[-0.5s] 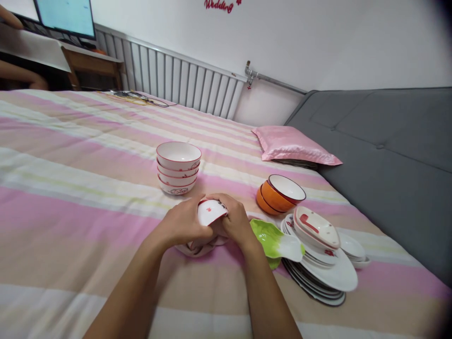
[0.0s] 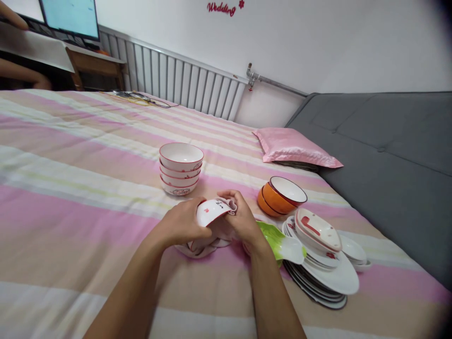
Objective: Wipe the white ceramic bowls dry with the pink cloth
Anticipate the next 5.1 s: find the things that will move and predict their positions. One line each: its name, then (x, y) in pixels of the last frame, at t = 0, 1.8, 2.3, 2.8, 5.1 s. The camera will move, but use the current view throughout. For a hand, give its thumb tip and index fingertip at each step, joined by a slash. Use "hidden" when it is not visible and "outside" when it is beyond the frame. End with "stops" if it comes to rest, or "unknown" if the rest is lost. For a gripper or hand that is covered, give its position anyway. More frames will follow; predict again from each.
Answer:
pale pink cloth: (209, 245) (212, 242) (211, 246) (219, 238) (223, 235)
left hand: (205, 230)/(211, 209) (206, 228)/(215, 197) (217, 219)/(212, 202) (216, 237)/(216, 203) (219, 239)/(211, 212)
right hand: (219, 212)/(222, 194) (232, 194)/(221, 194) (220, 197)/(205, 195) (234, 194)/(222, 195) (234, 197)/(223, 196)

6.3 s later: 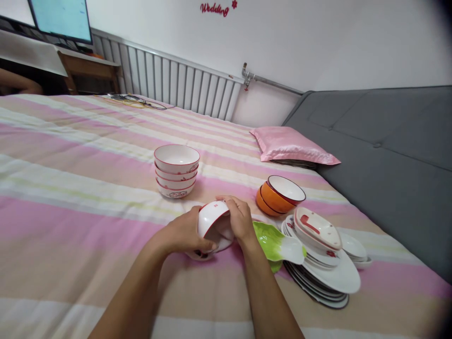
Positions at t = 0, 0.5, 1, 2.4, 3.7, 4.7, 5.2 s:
pale pink cloth: (222, 236) (215, 245) (221, 239) (225, 235) (226, 236) (221, 242) (219, 246)
left hand: (214, 247)/(210, 213) (217, 230)/(207, 210) (218, 242)/(207, 214) (215, 252)/(206, 214) (220, 247)/(212, 207) (215, 235)/(216, 207) (218, 234)/(217, 206)
right hand: (228, 198)/(215, 199) (228, 197)/(215, 198) (226, 198)/(214, 199) (231, 199)/(220, 198) (231, 201)/(221, 200) (231, 202)/(220, 189) (228, 212)/(212, 200)

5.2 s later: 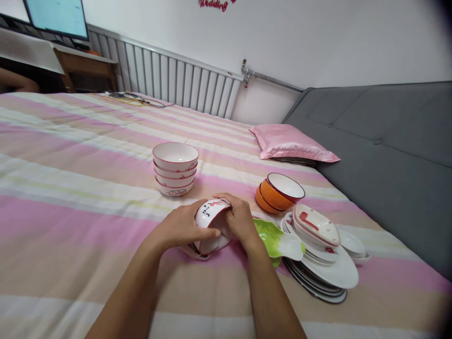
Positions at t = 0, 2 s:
pale pink cloth: (218, 243) (200, 246)
right hand: (227, 209)/(211, 197) (230, 204)/(223, 197)

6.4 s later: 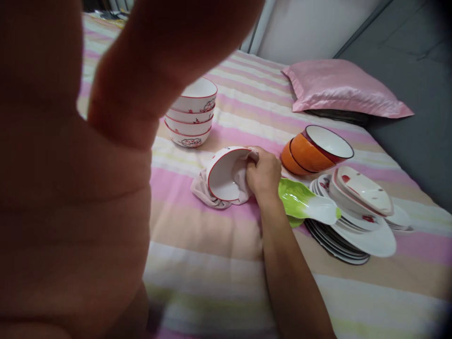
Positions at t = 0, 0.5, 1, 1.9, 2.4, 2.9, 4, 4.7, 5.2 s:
white ceramic bowl with red rim: (229, 174) (229, 173) (230, 173) (228, 169) (223, 170) (223, 170) (227, 171) (231, 163) (234, 153)
pale pink cloth: (215, 200) (215, 198) (219, 200) (227, 197) (232, 192) (238, 180) (238, 182) (240, 188) (231, 193)
right hand: (251, 158)/(243, 149) (252, 157)/(244, 149) (252, 155)/(243, 149) (243, 157)/(232, 143) (242, 166)/(239, 138) (251, 159)/(253, 158) (247, 157)/(238, 151) (256, 141)/(248, 131) (248, 141)/(242, 145)

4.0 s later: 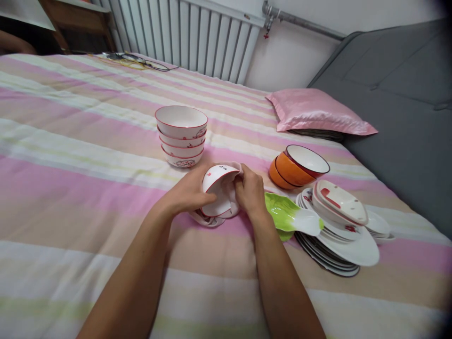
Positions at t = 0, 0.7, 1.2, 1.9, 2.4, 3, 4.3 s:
white ceramic bowl with red rim: (220, 190) (222, 184) (224, 175) (222, 162) (227, 173) (215, 193) (216, 181)
pale pink cloth: (230, 201) (231, 206) (224, 211) (220, 201) (221, 211) (221, 179) (222, 213)
left hand: (210, 196)/(225, 169) (217, 181)/(229, 158) (210, 172)/(216, 148) (214, 178)/(206, 143) (222, 161)/(222, 151) (219, 190)/(226, 166) (214, 176)/(213, 154)
right hand: (238, 177)/(229, 172) (243, 165)/(236, 156) (237, 164)/(233, 166) (220, 173)/(220, 168) (244, 166)/(240, 161) (227, 179)/(214, 165) (234, 168)/(227, 162)

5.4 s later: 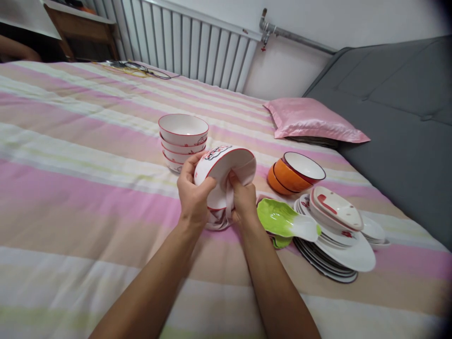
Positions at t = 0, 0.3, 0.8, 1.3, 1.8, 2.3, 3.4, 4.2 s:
white ceramic bowl with red rim: (224, 176) (221, 175) (220, 193) (220, 205) (220, 200) (218, 184) (220, 170) (213, 200)
pale pink cloth: (225, 211) (224, 209) (237, 187) (230, 183) (235, 183) (235, 196) (223, 211) (228, 180)
left hand: (214, 177)/(207, 154) (210, 174)/(201, 155) (230, 182)/(224, 171) (225, 193)/(227, 183) (221, 187)/(226, 180) (211, 177)/(208, 173) (206, 166)/(205, 151) (228, 188)/(224, 172)
right hand: (230, 171)/(228, 171) (223, 176)/(224, 171) (237, 178)/(230, 168) (226, 182)/(225, 179) (233, 181)/(227, 175) (231, 179)/(228, 180) (220, 182)/(220, 175) (230, 182)/(221, 172)

